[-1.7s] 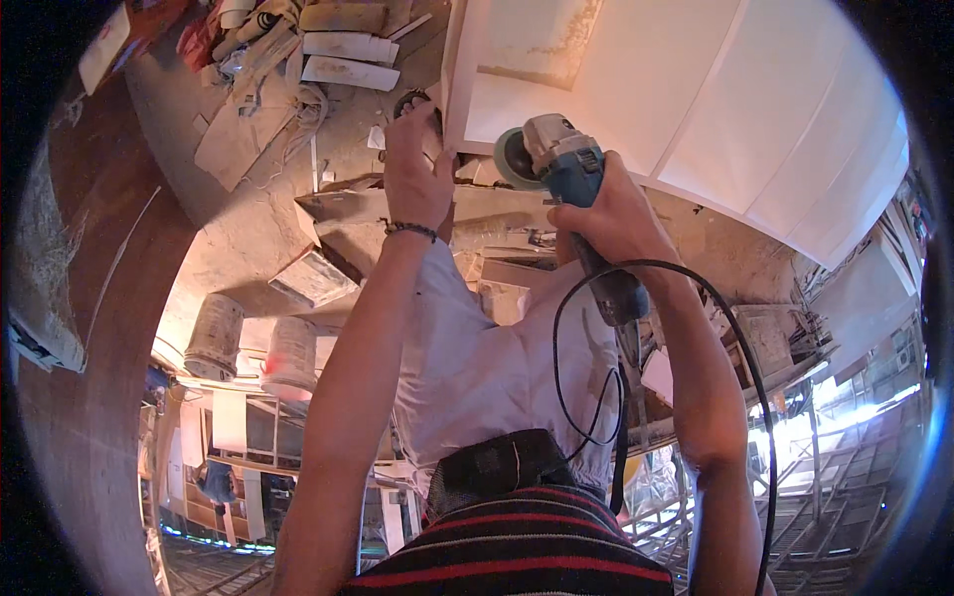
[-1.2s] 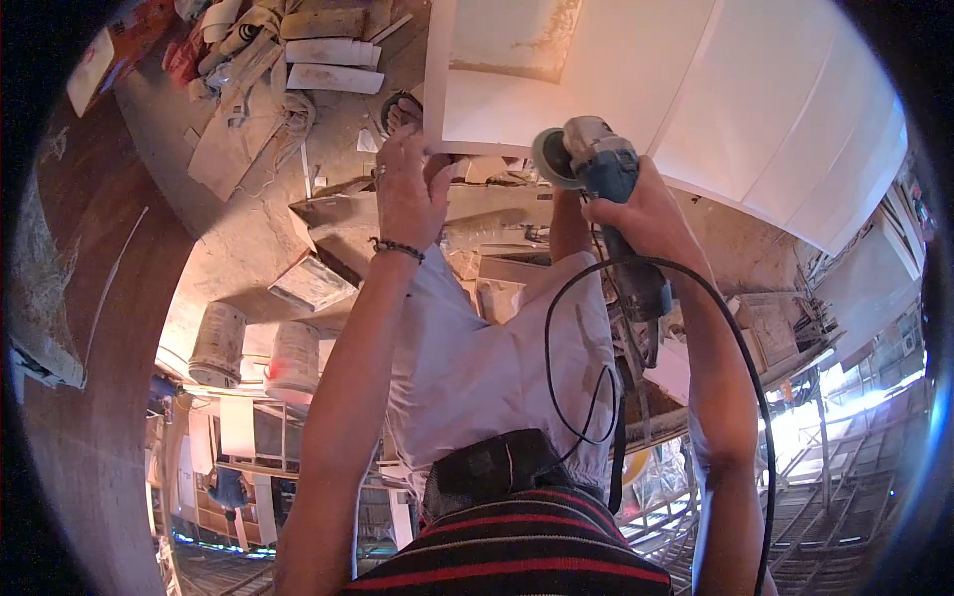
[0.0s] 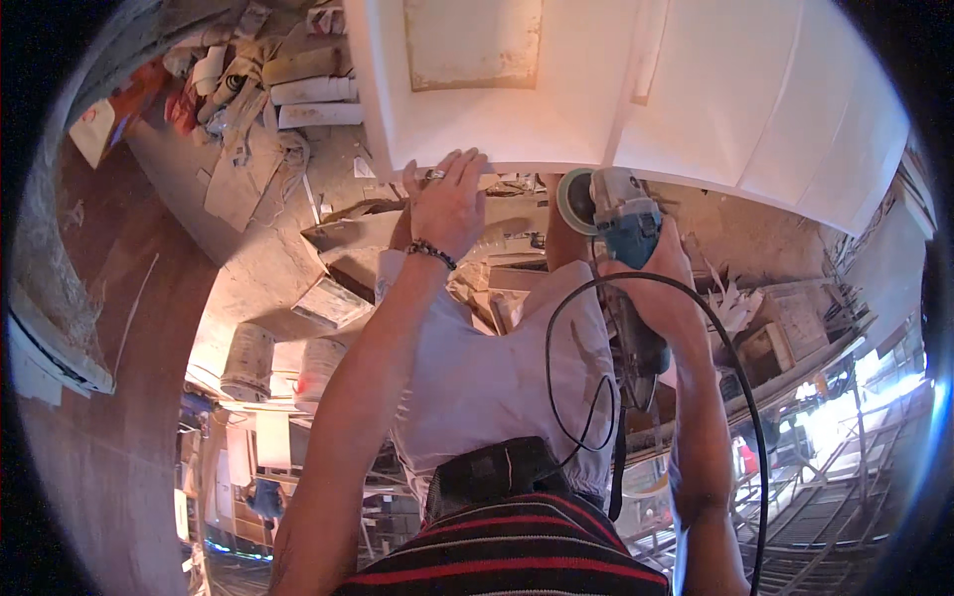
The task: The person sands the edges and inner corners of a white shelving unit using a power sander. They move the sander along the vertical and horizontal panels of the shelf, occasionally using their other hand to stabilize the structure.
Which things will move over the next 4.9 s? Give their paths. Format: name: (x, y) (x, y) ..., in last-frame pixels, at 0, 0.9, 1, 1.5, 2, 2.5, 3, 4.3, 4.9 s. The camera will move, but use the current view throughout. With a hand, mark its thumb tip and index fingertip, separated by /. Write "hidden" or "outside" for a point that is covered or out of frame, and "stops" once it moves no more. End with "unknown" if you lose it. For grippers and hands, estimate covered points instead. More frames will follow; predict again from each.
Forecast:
blue corded power sander: (630, 241) (586, 212) (590, 211) (584, 208) (538, 197) (584, 196) (474, 180) (586, 195) (587, 187)
left hand: (475, 191)/(479, 155) (389, 173)/(368, 159) (388, 175)/(367, 158) (390, 177)/(371, 158) (398, 177)/(379, 159) (396, 177)/(378, 157) (359, 230)/(345, 208) (392, 171)/(357, 164) (395, 173)/(374, 177)
right hand: (614, 265)/(648, 229) (582, 250)/(615, 219) (584, 247)/(619, 216) (581, 241)/(614, 210) (537, 238)/(573, 198) (576, 225)/(613, 201) (473, 217)/(511, 178) (581, 230)/(614, 197) (579, 216)/(614, 187)

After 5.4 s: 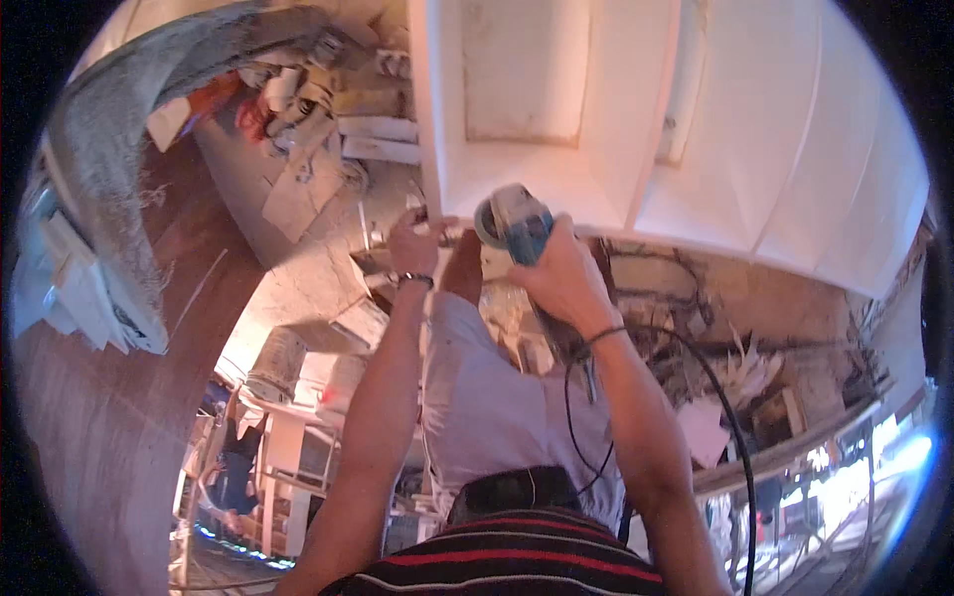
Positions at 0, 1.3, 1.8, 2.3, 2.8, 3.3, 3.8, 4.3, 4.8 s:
blue corded power sander: (528, 238) (510, 258) (493, 258) (490, 252) (481, 184) (543, 188) (517, 237) (473, 232) (470, 205)
left hand: (453, 219)/(431, 214) (451, 213)/(445, 194) (460, 218)/(452, 199) (459, 218)/(450, 198) (456, 220)/(444, 199) (452, 181)/(436, 160) (414, 72)/(404, 83) (367, 110)/(427, 136) (360, 108)/(436, 141)
right hand: (520, 273)/(557, 241) (510, 236)/(495, 247) (496, 236)/(480, 247) (490, 233)/(475, 246) (478, 147)/(466, 166) (542, 153)/(521, 176) (512, 212)/(504, 225) (466, 212)/(466, 217) (462, 183)/(464, 190)

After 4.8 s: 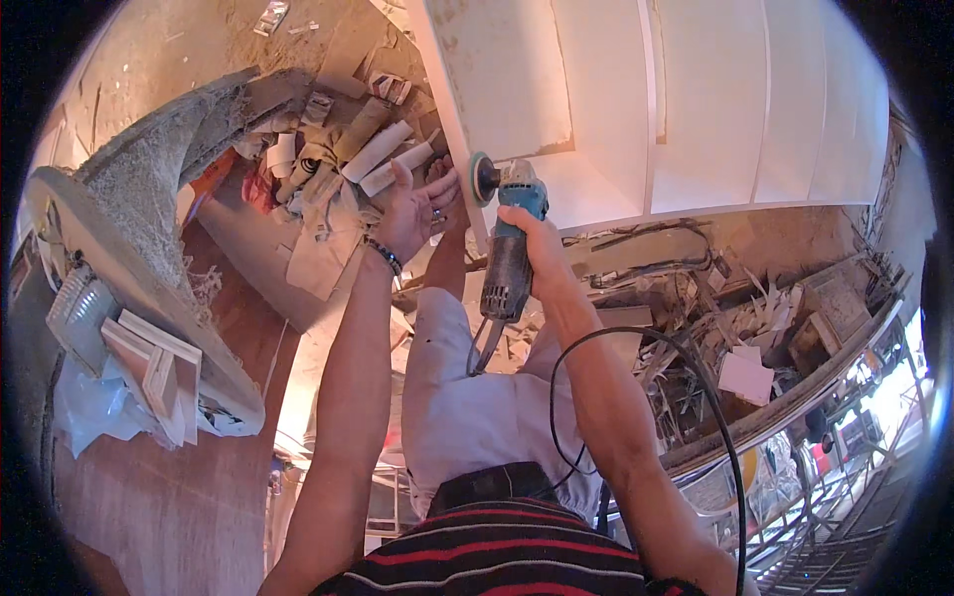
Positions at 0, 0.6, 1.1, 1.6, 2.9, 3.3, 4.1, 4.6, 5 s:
blue corded power sander: (514, 228) (491, 118) (458, 12) (481, 95) (676, 234) (699, 223) (502, 293) (467, 275) (466, 223)
left hand: (392, 162)/(461, 177) (397, 171)/(465, 183) (400, 173)/(464, 197) (400, 174)/(468, 190) (466, 237)/(465, 234) (517, 260)/(494, 253) (603, 261)/(572, 248) (536, 258)/(534, 256) (524, 341)/(526, 338)
right hand: (505, 211)/(504, 216) (477, 95)/(475, 109) outside (466, 67)/(466, 82) (676, 223)/(665, 224) (692, 217)/(688, 205) (496, 314)/(489, 275) (471, 292)/(478, 261) (473, 248)/(484, 209)

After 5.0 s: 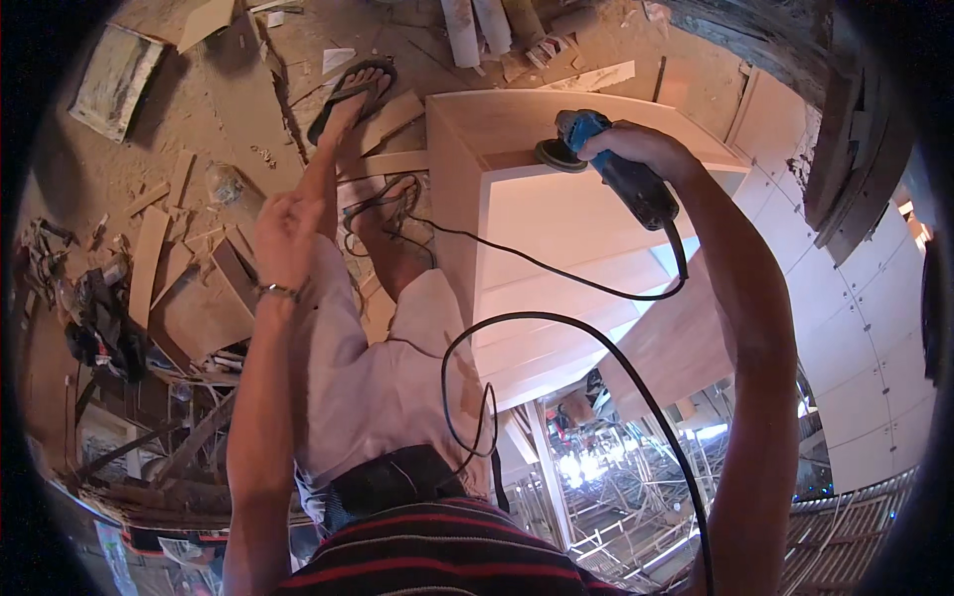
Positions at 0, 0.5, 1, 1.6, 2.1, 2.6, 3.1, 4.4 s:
blue corded power sander: (614, 161) (623, 159) (573, 156) (604, 162) (685, 161) (636, 160) (660, 169) (697, 160)
left hand: (315, 208)/(306, 209) (288, 253)/(266, 236) (289, 256)/(271, 242) (319, 207)/(306, 204) (509, 210)/(503, 159) (488, 212)/(480, 197) (508, 207)/(503, 159) (239, 299)/(224, 284)
right hand: (584, 156)/(598, 164) (593, 152)/(605, 158) (542, 156)/(564, 159) (576, 163)/(595, 167) (661, 156)/(670, 163) (613, 160)/(618, 157) (637, 167)/(644, 167) (694, 169)/(696, 173)

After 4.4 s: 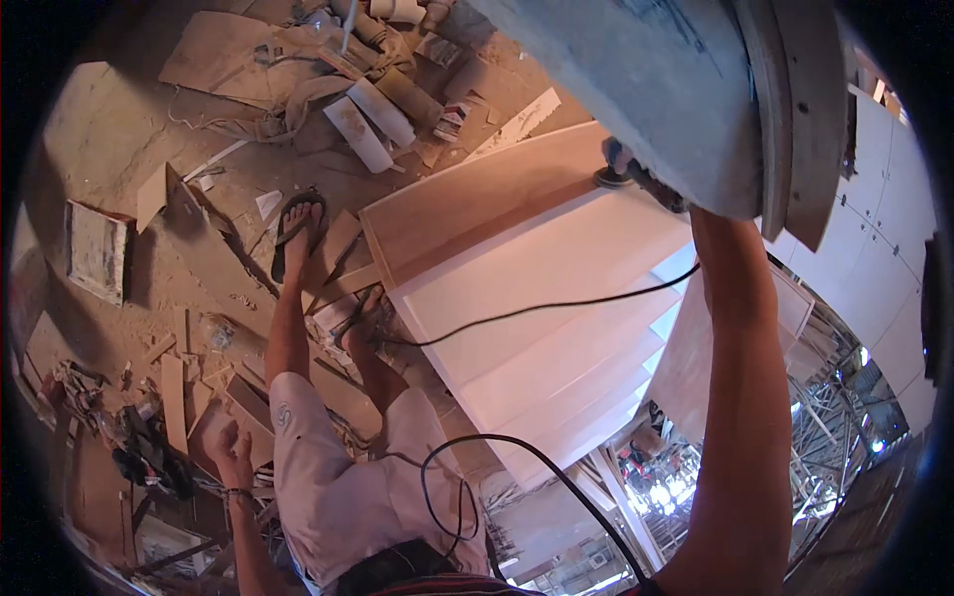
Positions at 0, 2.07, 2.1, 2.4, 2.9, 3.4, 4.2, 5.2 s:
blue corded power sander: (638, 173) (461, 510) (451, 530) (363, 511) (324, 412) (325, 327) (332, 338) (340, 275)
left hand: (245, 432)/(232, 419) (389, 271)/(414, 225) (384, 281)/(414, 236) (362, 265)/(391, 261) (378, 243)/(397, 245) (414, 225)/(460, 208) (245, 236)/(256, 241) (227, 230)/(212, 209)
right hand: (635, 185)/(644, 187) (477, 520)/(458, 507) (466, 529)/(447, 515) (378, 522)/(357, 490) (336, 422)/(327, 388) (346, 336)/(338, 308) (351, 351)/(342, 320) (359, 294)/(354, 266)

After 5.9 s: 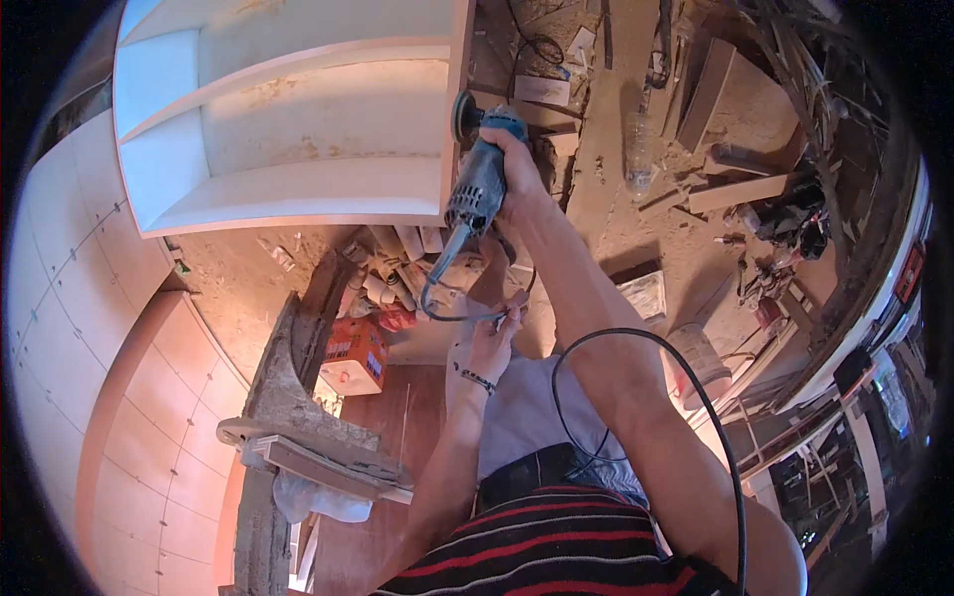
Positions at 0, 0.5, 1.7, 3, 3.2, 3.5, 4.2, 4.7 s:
blue corded power sander: (486, 164) (491, 39) (605, 132) (512, 38) (511, 25) outside outside hidden
left hand: (517, 310)/(520, 307) (540, 243)/(537, 219) (453, 152)/(440, 151) (463, 90)/(453, 85) (459, 79)/(452, 74) (468, 39)/(429, 17) (461, 58)/(445, 43) (464, 66)/(448, 53)
right hand: (483, 130)/(476, 146) outside/(479, 18) (598, 109)/(585, 127) (512, 9)/(496, 27) outside/(495, 19) outside outside unknown

